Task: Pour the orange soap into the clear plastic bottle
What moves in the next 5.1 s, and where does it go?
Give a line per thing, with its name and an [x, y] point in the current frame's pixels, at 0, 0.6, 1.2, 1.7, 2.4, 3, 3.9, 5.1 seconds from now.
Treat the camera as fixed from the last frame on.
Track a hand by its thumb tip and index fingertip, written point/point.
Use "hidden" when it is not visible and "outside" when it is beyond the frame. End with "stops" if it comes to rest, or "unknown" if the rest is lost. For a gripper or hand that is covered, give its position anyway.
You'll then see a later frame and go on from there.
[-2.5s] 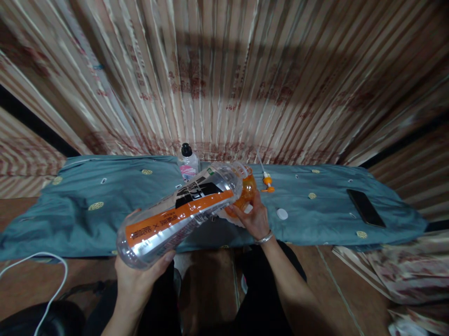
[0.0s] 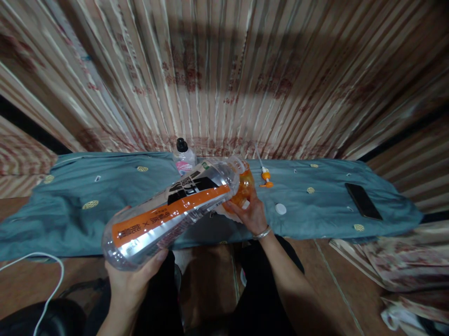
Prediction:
large clear plastic bottle with orange and silver label: hidden [171, 212] [172, 211] [178, 210] stops
right hand: [225, 201]/[239, 182] [225, 201]/[238, 182] [226, 200]/[239, 183] [226, 201]/[240, 189] stops

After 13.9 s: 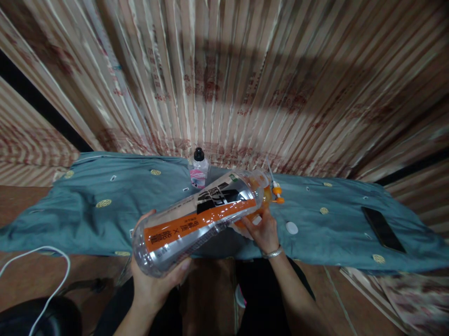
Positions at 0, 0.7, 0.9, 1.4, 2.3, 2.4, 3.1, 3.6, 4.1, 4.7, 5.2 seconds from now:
left hand: [193, 251]/[157, 214] [189, 251]/[153, 214] [190, 251]/[153, 214] [186, 252]/[151, 211] [196, 256]/[148, 210] [194, 252]/[148, 210] [186, 242]/[149, 209] [187, 241]/[143, 206] [188, 249]/[140, 205] stops

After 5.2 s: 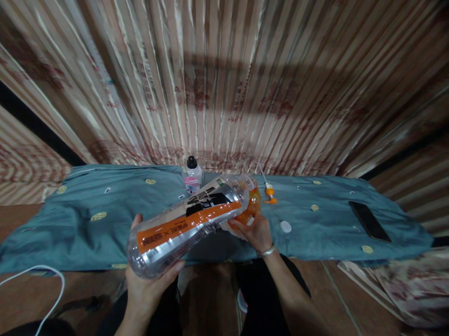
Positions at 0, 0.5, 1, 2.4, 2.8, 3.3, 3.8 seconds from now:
left hand: [183, 255]/[133, 215] [183, 255]/[132, 215] [180, 254]/[129, 215] [181, 252]/[151, 230] [179, 254]/[151, 233] [181, 255]/[151, 229] [178, 257]/[155, 236]

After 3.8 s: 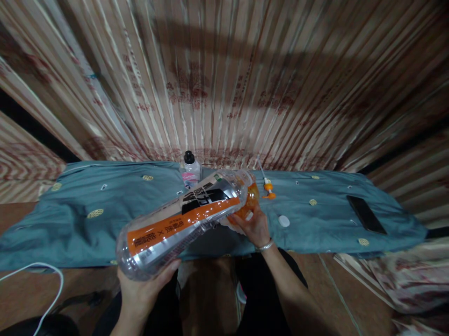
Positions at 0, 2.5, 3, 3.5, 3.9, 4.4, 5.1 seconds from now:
large clear plastic bottle with orange and silver label: [181, 223] [189, 219] stops
left hand: [175, 254]/[152, 233] [183, 244]/[160, 230] [184, 245]/[158, 228] [184, 243]/[156, 224] [184, 244]/[158, 224] [187, 243]/[160, 222] [186, 241]/[162, 225]
right hand: [230, 210]/[241, 201] [230, 210]/[243, 195] [227, 211]/[239, 205] [248, 218]/[252, 204] [267, 200]/[259, 213] [262, 203]/[263, 209] [244, 214]/[249, 188]

